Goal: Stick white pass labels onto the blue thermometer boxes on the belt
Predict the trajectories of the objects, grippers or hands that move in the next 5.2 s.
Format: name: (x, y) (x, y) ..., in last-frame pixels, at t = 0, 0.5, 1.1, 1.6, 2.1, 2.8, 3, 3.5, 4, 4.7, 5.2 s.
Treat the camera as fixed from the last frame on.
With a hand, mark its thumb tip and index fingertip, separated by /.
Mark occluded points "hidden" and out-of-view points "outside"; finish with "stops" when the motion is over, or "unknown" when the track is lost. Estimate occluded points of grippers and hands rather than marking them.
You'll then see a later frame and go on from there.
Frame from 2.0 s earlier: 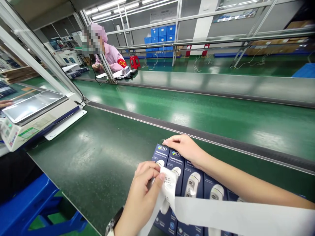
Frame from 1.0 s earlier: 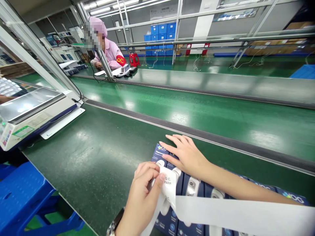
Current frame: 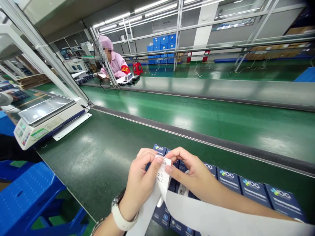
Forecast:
white QC pass label strip: (163, 182) (168, 182) (167, 182) (175, 182) (184, 191) (184, 190) (184, 190) (181, 180) (188, 190) (195, 199) (205, 191)
left hand: (162, 158)/(164, 169) (167, 162)/(170, 165) (165, 159)/(162, 175) (172, 167)/(164, 181) (175, 175)/(162, 187) (175, 175)/(162, 187) (175, 176)/(163, 188) (171, 168)/(164, 181) (186, 177)/(181, 163) (193, 177)/(181, 190) (192, 180)/(181, 193)
right hand: (167, 166)/(166, 163) (169, 163)/(169, 164) (170, 163)/(167, 163) (177, 153)/(176, 159) (175, 146)/(174, 151) (174, 155)/(174, 137) (175, 160)/(169, 149) (183, 163)/(174, 157) (190, 170)/(187, 164) (195, 178)/(188, 179) (199, 157)/(199, 163)

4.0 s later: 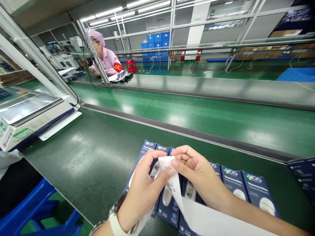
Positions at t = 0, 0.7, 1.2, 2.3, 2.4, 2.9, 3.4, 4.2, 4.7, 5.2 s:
white QC pass label strip: (171, 180) (177, 187) (188, 180) (189, 190) (190, 191) (189, 188) (197, 190) (200, 204) (200, 200) (198, 197)
left hand: (171, 168)/(167, 156) (177, 167)/(166, 181) (176, 171)/(166, 183) (177, 182)/(168, 193) (177, 182)/(167, 192) (176, 178)/(166, 189) (182, 176)/(182, 165) (197, 177)/(195, 186) (196, 176)/(196, 183) (193, 173)/(186, 186)
right hand: (173, 161)/(172, 156) (178, 168)/(173, 169) (184, 149)/(184, 156) (178, 148)/(184, 130) (179, 154)/(177, 136) (181, 149)/(181, 150) (195, 175)/(188, 167) (203, 186)/(198, 184) (203, 179)/(199, 183) (200, 177)/(196, 180)

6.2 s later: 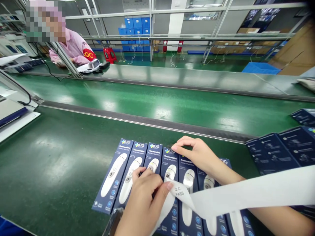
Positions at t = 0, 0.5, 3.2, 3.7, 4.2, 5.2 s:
white QC pass label strip: (181, 193) (182, 194) hidden hidden hidden (165, 142)

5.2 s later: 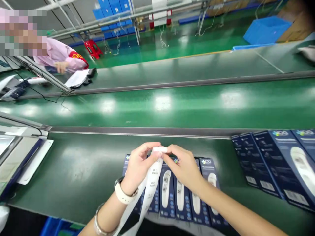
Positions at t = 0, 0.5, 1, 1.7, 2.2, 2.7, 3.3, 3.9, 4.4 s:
white QC pass label strip: (155, 170) (125, 235) (210, 219) (182, 191) (183, 195) (190, 188) (209, 197) (199, 190) (208, 189)
left hand: (160, 153)/(160, 147) (143, 189)/(139, 197) (203, 194)/(203, 206) (180, 163)/(184, 169) (174, 165)/(178, 172) (185, 169)/(188, 183) (201, 167)/(201, 183) (192, 162)/(194, 173) (199, 165)/(197, 181)
right hand: (163, 154)/(161, 156) (141, 212)/(145, 192) (208, 188)/(204, 196) (194, 172)/(183, 159) (189, 174)/(180, 162) (194, 164)/(185, 158) (206, 170)/(205, 179) (210, 172)/(196, 164) (210, 163)/(202, 157)

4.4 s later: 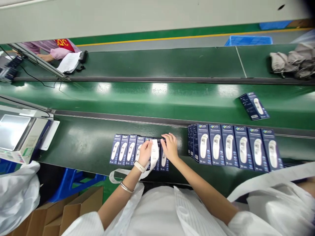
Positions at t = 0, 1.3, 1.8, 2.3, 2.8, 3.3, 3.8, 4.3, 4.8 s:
white QC pass label strip: (155, 152) (165, 153) (164, 158) (151, 174) (117, 184) (107, 167) (132, 201) outside outside
row of blue thermometer boxes: (140, 152) (140, 152) (140, 152) (140, 155) (114, 148) (71, 141) stops
left hand: (153, 141)/(151, 149) (165, 141)/(166, 145) (162, 143)/(163, 149) (148, 157)/(147, 166) (109, 175)/(112, 184) (104, 154)/(106, 163) (125, 191)/(130, 198) outside outside
right hand: (162, 141)/(160, 137) (171, 141)/(169, 138) (170, 148)/(166, 141) (165, 143)/(169, 140) (128, 145)/(137, 139) (124, 150)/(127, 149) (170, 194)/(164, 175) (172, 182)/(161, 177) (170, 181)/(161, 175)

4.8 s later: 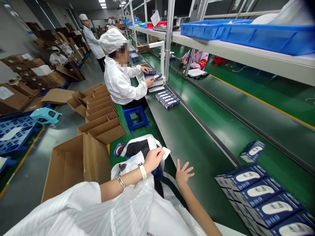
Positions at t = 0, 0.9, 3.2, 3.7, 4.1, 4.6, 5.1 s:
white QC pass label strip: (165, 153) (174, 157) hidden hidden hidden (180, 114) (179, 115)
blue thermometer box: (253, 151) (253, 151) (253, 151) (253, 151) (213, 115) (244, 149) (244, 149)
left hand: (164, 151)/(163, 157) (174, 152)/(171, 159) unknown

